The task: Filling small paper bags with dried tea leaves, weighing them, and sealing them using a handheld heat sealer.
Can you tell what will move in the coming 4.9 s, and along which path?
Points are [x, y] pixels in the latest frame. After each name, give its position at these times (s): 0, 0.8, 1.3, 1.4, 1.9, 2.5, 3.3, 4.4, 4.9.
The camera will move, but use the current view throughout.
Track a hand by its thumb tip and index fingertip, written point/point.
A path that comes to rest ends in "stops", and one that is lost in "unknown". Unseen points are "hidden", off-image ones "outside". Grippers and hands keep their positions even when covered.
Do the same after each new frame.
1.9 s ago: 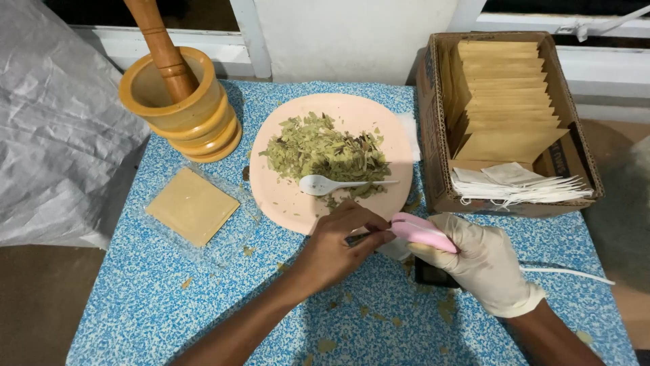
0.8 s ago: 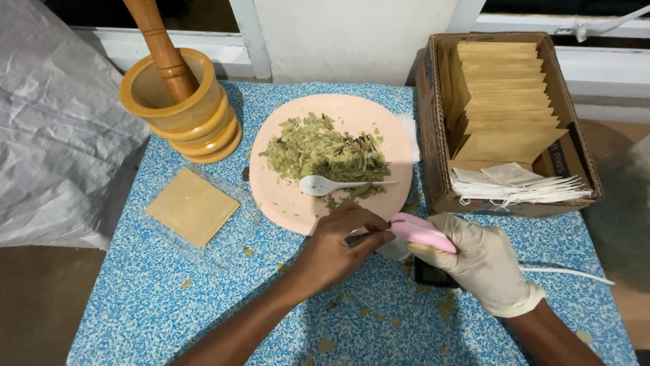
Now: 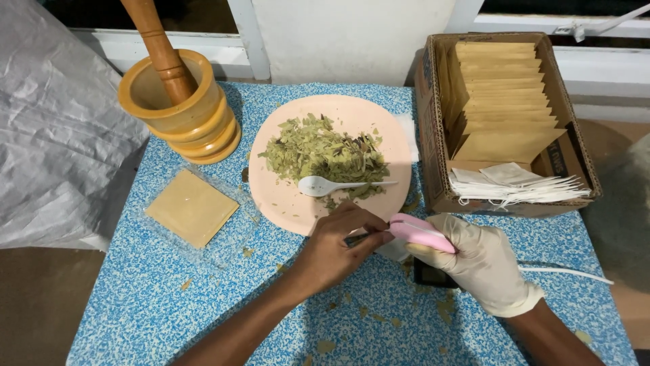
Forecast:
left hand: [386, 240]/[386, 231] [386, 239]/[385, 231] [386, 240]/[385, 233] [386, 239]/[385, 232] [386, 239]/[385, 230] [386, 240]/[386, 231] [392, 256]/[391, 234] [386, 238]/[388, 230] [386, 238]/[387, 228]
right hand: [416, 250]/[424, 237] [418, 251]/[423, 227] [416, 250]/[425, 238] [419, 252]/[419, 228] [416, 248]/[421, 235] [418, 250]/[419, 234] [415, 249]/[429, 240] [415, 247]/[449, 250] [417, 247]/[431, 245]

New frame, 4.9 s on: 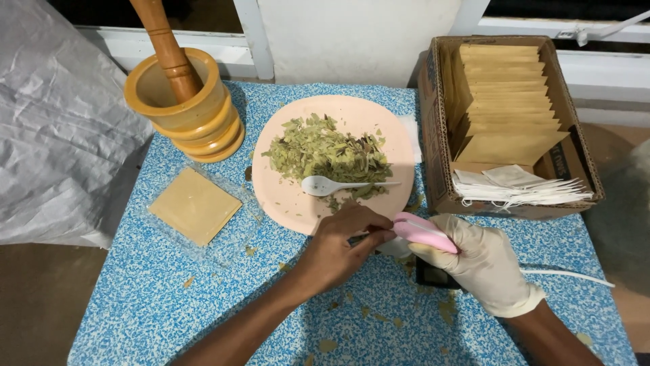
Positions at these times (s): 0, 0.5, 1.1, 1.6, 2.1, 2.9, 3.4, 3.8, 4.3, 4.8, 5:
pink heat sealer: [430, 235] [430, 235] [430, 235] [430, 235] [430, 235] [532, 281] [548, 283] stops
white filled tea bag: [394, 244] [396, 244] [398, 243] [398, 242] [398, 241] [395, 216] [384, 204] [385, 202] [392, 218] [389, 223] [385, 220]
left hand: [388, 238]/[390, 228] [388, 239]/[391, 226] [391, 244]/[392, 233] [390, 241]/[392, 231] [390, 241]/[391, 230] [380, 225]/[381, 216] [370, 211]/[374, 200] [369, 207]/[372, 201] [385, 225]/[372, 177] [386, 233]/[388, 227] [380, 231]/[383, 225]
right hand: [420, 248]/[433, 246] [421, 250]/[446, 249] [417, 250]/[436, 247] [417, 248]/[442, 248] [415, 251]/[430, 232] [502, 294]/[510, 236] [449, 272]/[457, 204] [398, 221]/[387, 189] [395, 229]/[396, 211] [382, 233]/[375, 219] [380, 235]/[377, 218]

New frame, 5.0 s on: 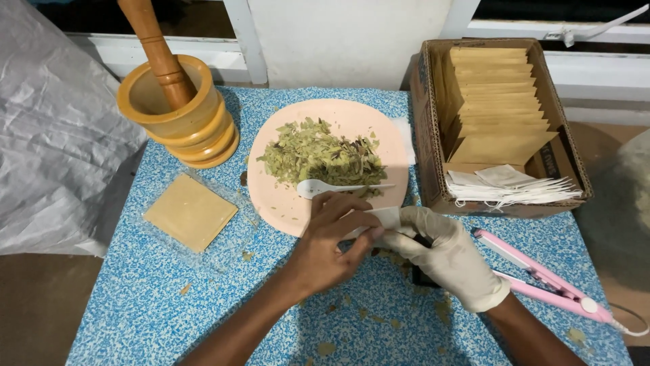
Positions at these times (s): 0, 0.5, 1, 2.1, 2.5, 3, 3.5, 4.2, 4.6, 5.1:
white filled tea bag: [380, 222] [380, 221] [375, 218] [276, 141] [285, 151] [283, 155] [282, 154] [332, 192] [344, 204] [347, 206]
brown paper pouch: [191, 212] [191, 212] [191, 212] [191, 212] [191, 212] [192, 213] [265, 261] [361, 256] [358, 246] [359, 243]
left hand: [376, 233]/[378, 227] [380, 234]/[381, 230] [371, 227]/[376, 223] [280, 152]/[287, 153] [292, 162]/[296, 162] [285, 165]/[290, 167] [289, 169]/[288, 166] [338, 203]/[342, 201] [349, 219]/[352, 214] [354, 221]/[354, 218]
right hand: [376, 236]/[372, 219] [373, 236]/[372, 217] [376, 235]/[377, 217] [291, 244]/[280, 241] [290, 232]/[284, 236] [284, 237]/[286, 248] [283, 253]/[290, 252] [382, 225]/[375, 213] [372, 231]/[371, 213] [373, 228]/[373, 215]

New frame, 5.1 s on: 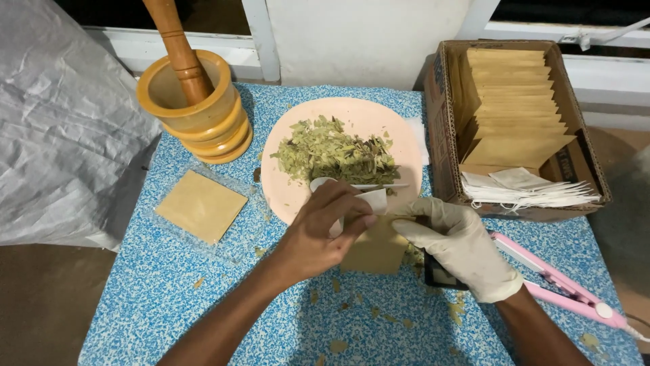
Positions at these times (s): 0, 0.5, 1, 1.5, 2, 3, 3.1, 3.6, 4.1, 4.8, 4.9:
white filled tea bag: [365, 205] [367, 209] [378, 216] [379, 216] [381, 220] [378, 216] [380, 216] [318, 166] [341, 185] [349, 201] [349, 201]
brown paper pouch: [377, 243] [379, 243] [389, 249] [392, 248] [392, 251] [386, 254] [386, 254] [388, 220] [361, 192] [371, 177] [368, 177]
left hand: [371, 220]/[371, 217] [373, 221]/[374, 221] [379, 231]/[382, 229] [377, 231]/[377, 229] [381, 236]/[379, 233] [380, 235]/[379, 229] [382, 237]/[380, 229] [329, 177]/[327, 175] [377, 199]/[350, 198] [362, 209]/[360, 207] [363, 210]/[362, 207]
right hand: [389, 228]/[389, 215] [388, 230]/[387, 220] [405, 227]/[405, 233] [402, 224]/[403, 234] [404, 232]/[396, 240] [398, 231]/[436, 244] [402, 237]/[402, 249] [451, 217]/[437, 210] [393, 210]/[392, 204] [398, 213]/[388, 199] [396, 212]/[386, 200]

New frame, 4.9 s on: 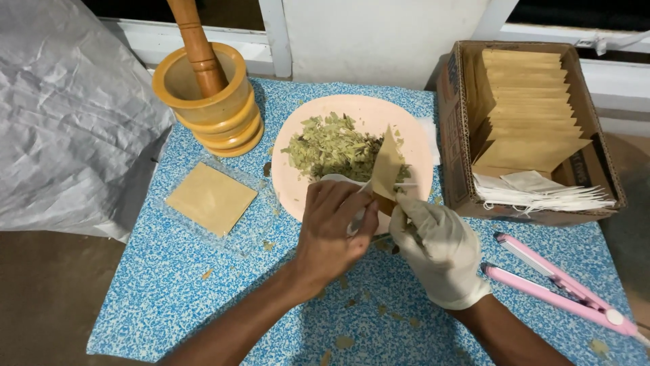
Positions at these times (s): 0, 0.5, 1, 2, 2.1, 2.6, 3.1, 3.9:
white filled tea bag: [361, 198] [360, 219] [321, 160] [317, 176] [317, 175] [318, 176] [319, 176] [328, 163]
brown paper pouch: [387, 173] [374, 188] [396, 169] [386, 181] stops
left hand: [373, 208]/[373, 205] [381, 213]/[378, 209] [335, 168]/[330, 173] [336, 167]/[342, 173] stops
right hand: [406, 211]/[397, 199] [398, 216]/[390, 209] [437, 196]/[431, 189] [431, 194]/[428, 184] [425, 192]/[423, 179] [418, 193]/[431, 181] [424, 189]/[429, 180] [423, 196]/[415, 191]

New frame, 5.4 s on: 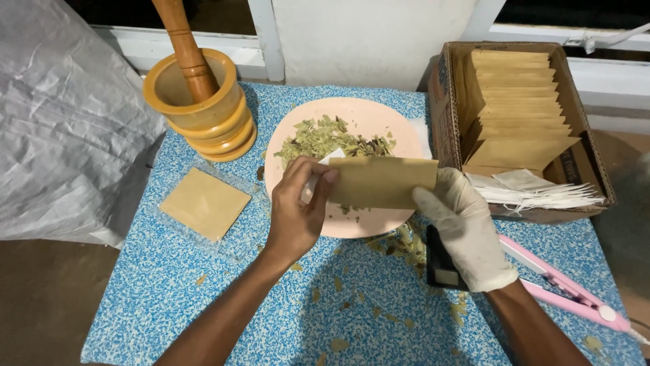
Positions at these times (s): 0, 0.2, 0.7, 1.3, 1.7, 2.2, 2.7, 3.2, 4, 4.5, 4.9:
white filled tea bag: [321, 169] [321, 168] [321, 163] [319, 162] [317, 162] [317, 164] [347, 156] [369, 187] [375, 192] [375, 192] [368, 186]
brown paper pouch: [382, 183] [381, 185] [379, 191] [376, 191] [373, 190] [372, 196] [368, 208] [367, 224] [368, 230] [368, 230] [362, 222]
left hand: [331, 172]/[336, 179] [331, 171]/[336, 177] [328, 168]/[333, 169] [324, 166]/[330, 169] [319, 168]/[328, 169] [320, 169]/[327, 169] [350, 204]/[345, 178] [396, 263]/[379, 191] [393, 259]/[378, 203] [390, 256]/[375, 204] [387, 249]/[374, 194]
right hand: [410, 190]/[408, 177] [406, 190]/[409, 176] [408, 194]/[406, 185] [400, 209]/[394, 193] [397, 223]/[391, 201] [385, 226]/[381, 180] [390, 249]/[383, 214] [378, 272]/[358, 216] [395, 273]/[376, 228] [381, 272]/[363, 222] [401, 212]/[386, 197]

